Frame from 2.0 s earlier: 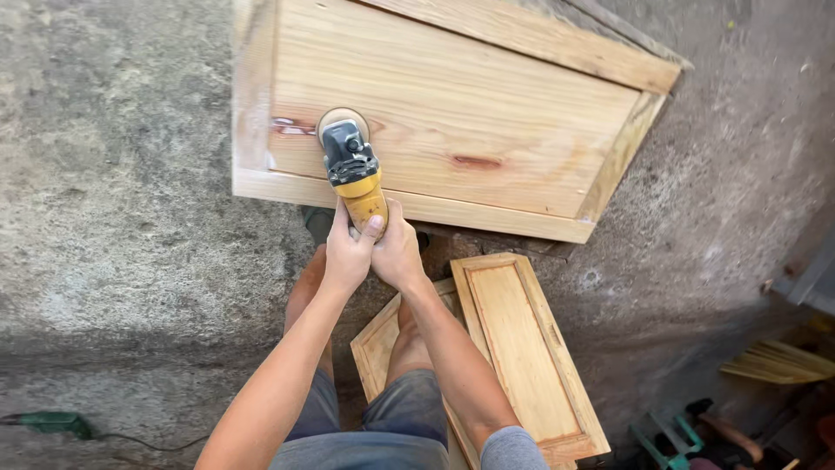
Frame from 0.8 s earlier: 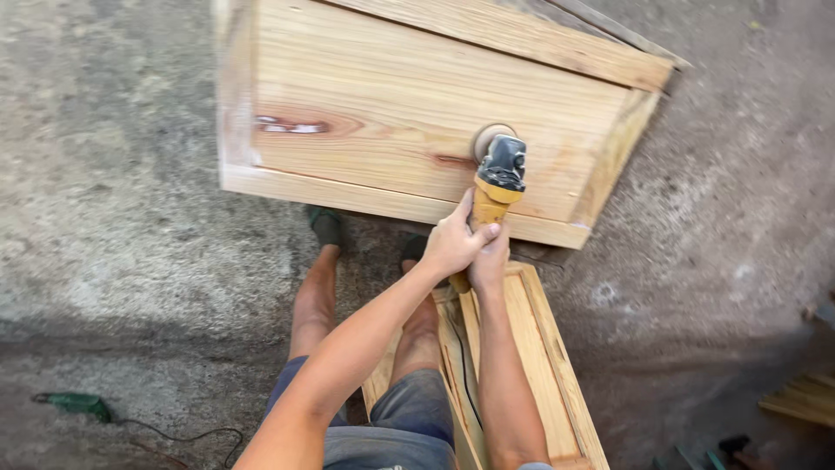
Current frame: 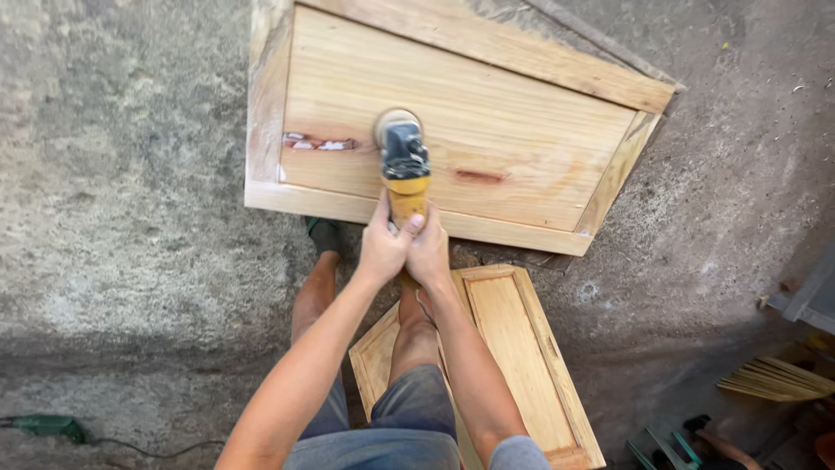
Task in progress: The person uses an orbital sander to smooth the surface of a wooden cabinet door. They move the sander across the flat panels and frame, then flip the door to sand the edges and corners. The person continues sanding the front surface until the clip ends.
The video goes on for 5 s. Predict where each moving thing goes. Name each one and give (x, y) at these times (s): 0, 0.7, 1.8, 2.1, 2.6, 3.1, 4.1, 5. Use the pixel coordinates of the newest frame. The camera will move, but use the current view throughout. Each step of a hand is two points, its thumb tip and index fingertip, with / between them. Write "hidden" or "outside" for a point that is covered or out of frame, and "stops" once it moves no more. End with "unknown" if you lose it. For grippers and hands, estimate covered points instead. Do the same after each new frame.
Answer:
yellow and black power sander: (406, 183) (388, 156) (533, 164) (503, 156) (483, 139) (530, 165) (534, 161) (636, 196)
left hand: (422, 219)/(393, 186) (407, 189)/(382, 159) (549, 196)/(515, 159) (529, 188)/(498, 156) (510, 170)/(477, 139) (549, 195)/(516, 159) (555, 193)/(524, 159) (656, 227)/(621, 188)
right hand: (395, 222)/(419, 207) (381, 201)/(404, 184) (511, 198)/(527, 187) (490, 196)/(505, 182) (473, 178)/(492, 160) (506, 196)/(522, 185) (520, 194)/(535, 181) (609, 220)/(618, 206)

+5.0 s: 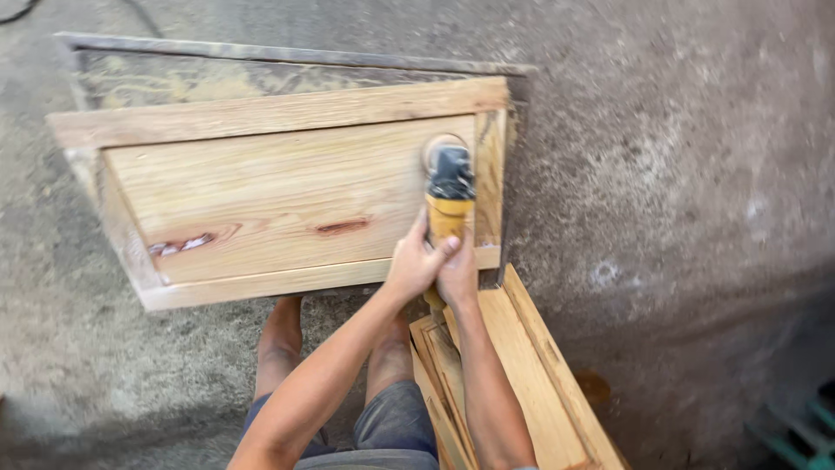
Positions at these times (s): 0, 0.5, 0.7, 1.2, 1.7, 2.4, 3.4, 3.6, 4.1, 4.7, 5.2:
yellow and black power sander: (449, 206) (361, 258) (364, 292) (408, 371) (427, 389) (441, 379) (453, 372) (456, 382) (447, 389) (368, 377) (291, 358)
wooden cabinet door with reddish knots: (307, 198) (307, 198) (307, 198) (307, 198) (293, 182) (302, 171) (317, 218) (292, 215) (287, 174) (291, 194) (297, 234)
left hand: (457, 240)/(431, 202) (345, 300)/(336, 253) (308, 320)/(294, 281) (240, 298)/(240, 268) (246, 303)/(248, 266) (243, 208)/(227, 167) (233, 174)/(200, 171) (186, 173)/(156, 186) (198, 196)/(181, 215) (223, 283)/(193, 241) (227, 271)/(213, 235)
right hand: (428, 240)/(449, 219) (342, 296)/(361, 274) (336, 330)/(355, 309) (369, 394)/(388, 380) (391, 410)/(409, 396) (402, 401)/(419, 386) (413, 393)/(427, 381) (417, 399)/(432, 387) (411, 409)/(430, 390) (340, 408)/(355, 390) (268, 393)/(291, 369)

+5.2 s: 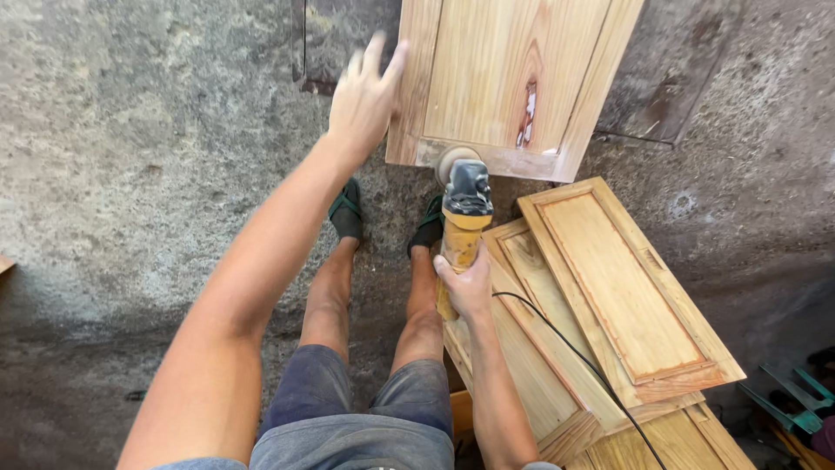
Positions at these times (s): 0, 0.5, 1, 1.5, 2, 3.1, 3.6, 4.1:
yellow and black power sander: (465, 222) (427, 210) (431, 206) (431, 196) (458, 215) (501, 203) (500, 208) (524, 213)
wooden cabinet door with reddish knots: (515, 46) (511, 73) (505, 72) (498, 69) (495, 67) (483, 77) stops
left hand: (396, 106)/(405, 40) (417, 61)/(414, 50) (412, 59)/(408, 48) (408, 54)/(429, 21) (407, 47)/(433, 18) unknown
right hand: (440, 259)/(461, 237) (403, 244)/(430, 222) (405, 235)/(430, 220) (407, 226)/(430, 212) (432, 236)/(453, 222) (465, 223)/(488, 213) (471, 229)/(495, 222) (492, 230)/(513, 220)

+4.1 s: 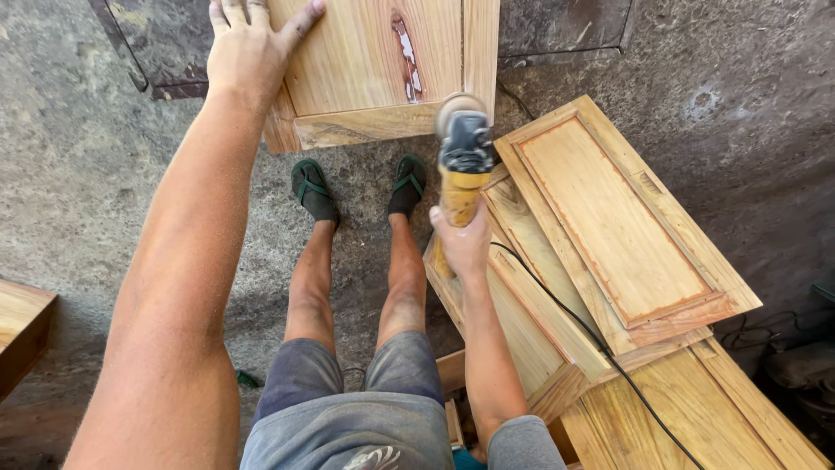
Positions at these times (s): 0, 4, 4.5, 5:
yellow and black power sander: (463, 183) (444, 184) (431, 190) (395, 184)
right hand: (428, 209)/(455, 192) (419, 211)/(445, 199) (411, 220)/(439, 201) (379, 216)/(408, 194)

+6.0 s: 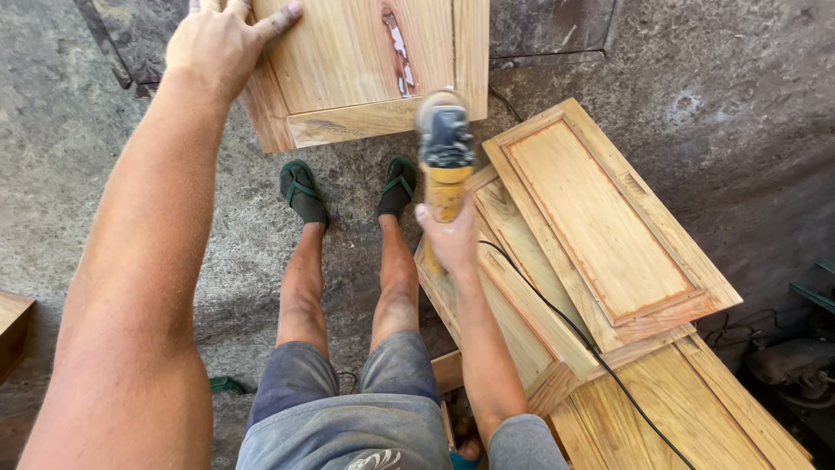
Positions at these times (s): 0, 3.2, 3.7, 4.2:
yellow and black power sander: (446, 178) (341, 193) (394, 180) (436, 174)
right hand: (419, 208)/(445, 194) (317, 224)/(348, 204) (361, 210)/(391, 189) (398, 202)/(429, 183)

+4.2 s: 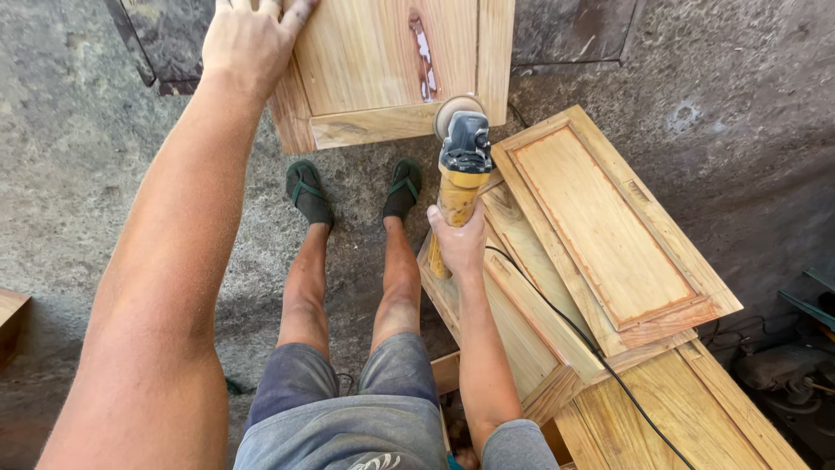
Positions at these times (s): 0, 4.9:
yellow and black power sander: (462, 181) (429, 186)

